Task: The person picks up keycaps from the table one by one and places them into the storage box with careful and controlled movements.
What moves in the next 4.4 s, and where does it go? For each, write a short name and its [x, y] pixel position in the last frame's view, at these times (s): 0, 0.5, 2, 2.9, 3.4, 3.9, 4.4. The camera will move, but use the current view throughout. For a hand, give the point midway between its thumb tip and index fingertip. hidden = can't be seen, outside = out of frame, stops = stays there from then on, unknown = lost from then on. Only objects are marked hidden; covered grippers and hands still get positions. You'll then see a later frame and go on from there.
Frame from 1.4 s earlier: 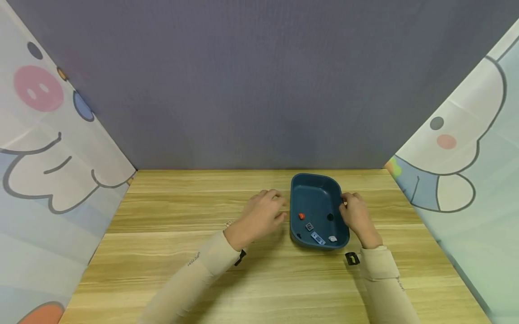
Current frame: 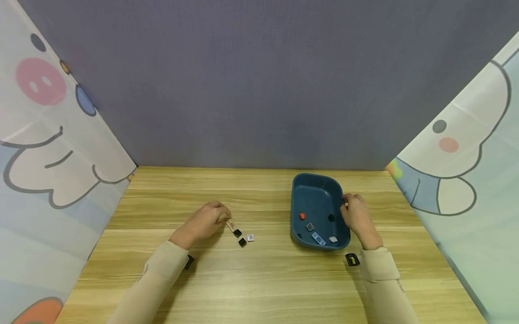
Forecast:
long peach keycap: [231, 225] [232, 225] [254, 217] [299, 212] [309, 233] stops
left hand: [225, 224] [227, 225] [248, 220] [293, 215] [298, 216] [290, 216] [267, 220]

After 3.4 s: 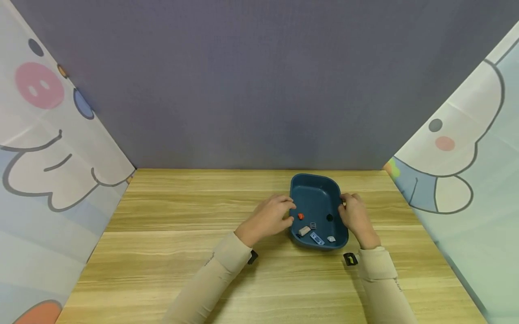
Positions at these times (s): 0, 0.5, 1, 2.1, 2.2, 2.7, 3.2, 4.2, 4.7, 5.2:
black square keycap: [236, 234] [236, 234] [236, 234] [236, 234] [236, 234] [236, 235] [236, 233] [262, 216] [287, 214] [297, 217]
left hand: [296, 216] [288, 216] [266, 220] [227, 236] [227, 237] [229, 244] [230, 243] [258, 223] [284, 221] [296, 222]

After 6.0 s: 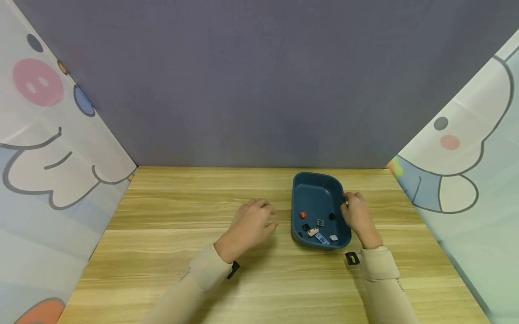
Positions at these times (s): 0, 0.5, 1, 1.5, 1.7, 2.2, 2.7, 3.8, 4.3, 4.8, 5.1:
black square keycap: [243, 242] [243, 242] [243, 242] [244, 241] [244, 241] [243, 238] [251, 224] [301, 213] [316, 219] stops
left hand: [277, 223] [250, 230] [238, 247] [238, 251] [239, 252] [238, 247] [246, 232] [300, 219] [298, 217] [282, 219] [271, 223]

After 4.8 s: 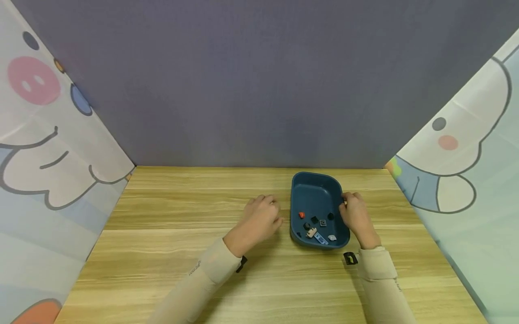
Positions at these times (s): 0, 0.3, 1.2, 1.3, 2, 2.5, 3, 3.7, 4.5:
white square keycap: [250, 237] [250, 237] [250, 237] [250, 237] [250, 237] [253, 232] [268, 217] [297, 212] [303, 229]
left hand: [281, 220] [270, 223] [247, 239] [246, 241] [245, 241] [248, 237] [264, 220] [295, 218] [298, 218]

